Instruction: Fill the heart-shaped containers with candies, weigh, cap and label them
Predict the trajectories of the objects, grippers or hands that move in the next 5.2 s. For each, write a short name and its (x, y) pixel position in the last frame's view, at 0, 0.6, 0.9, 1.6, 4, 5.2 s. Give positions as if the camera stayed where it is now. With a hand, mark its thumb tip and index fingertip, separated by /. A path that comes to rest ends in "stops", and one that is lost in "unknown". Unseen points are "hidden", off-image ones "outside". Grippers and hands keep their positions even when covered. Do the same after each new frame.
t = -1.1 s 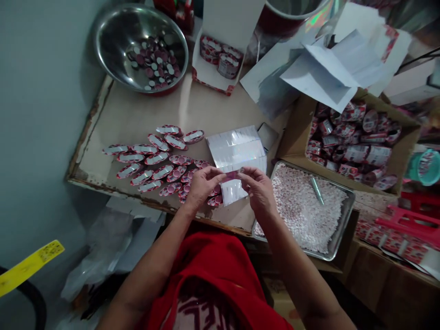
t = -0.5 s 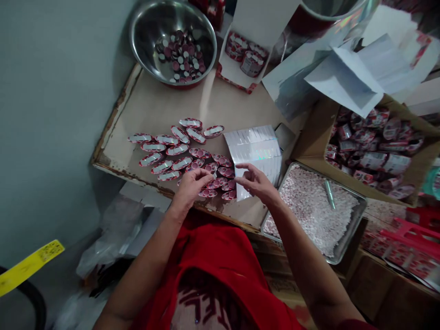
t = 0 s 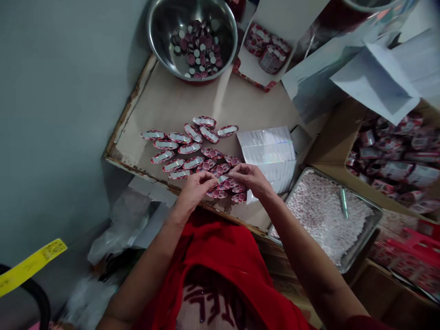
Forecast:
oval red and white label: (222, 179) (213, 153) (213, 153) (212, 153) (210, 152) hidden
glossy white label sheet: (268, 158) (268, 158) (268, 158) (268, 158) (268, 158) (272, 171)
left hand: (219, 181)/(216, 183) (207, 149)/(206, 151) (206, 150)/(206, 152) (204, 147)/(196, 140) (198, 170)/(195, 174) (256, 142)/(247, 127)
right hand: (227, 175)/(233, 177) (222, 153)/(222, 158) (221, 153)/(222, 157) (221, 152)/(231, 150) (215, 162)/(216, 158) (307, 157)/(305, 156)

